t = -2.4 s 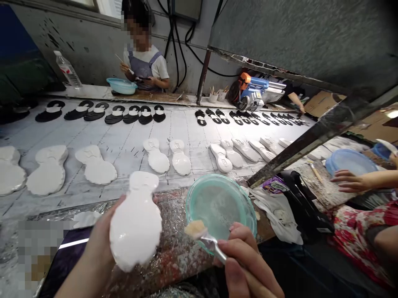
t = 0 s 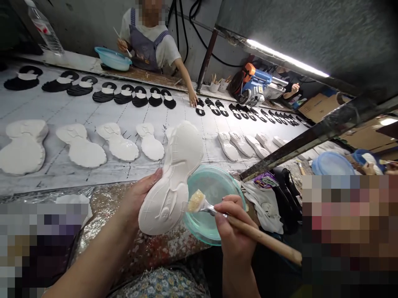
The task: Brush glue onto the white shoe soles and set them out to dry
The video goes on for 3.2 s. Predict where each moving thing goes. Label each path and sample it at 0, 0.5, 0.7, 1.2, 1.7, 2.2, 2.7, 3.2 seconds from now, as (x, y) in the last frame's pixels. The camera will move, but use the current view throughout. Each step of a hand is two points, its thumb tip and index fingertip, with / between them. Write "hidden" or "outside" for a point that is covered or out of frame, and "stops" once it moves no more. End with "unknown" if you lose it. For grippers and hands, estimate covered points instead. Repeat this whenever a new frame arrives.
wooden-handled glue brush: (239, 224) (204, 259) (204, 261) (204, 266) (236, 239) (206, 211) (221, 218) (219, 264)
white shoe sole: (173, 177) (152, 151) (156, 158) (162, 173) (184, 174) (134, 194) (167, 188) (152, 184)
left hand: (164, 170)/(175, 172) (148, 169)/(157, 183) unknown
right hand: (214, 211)/(211, 209) (194, 236)/(190, 229) unknown

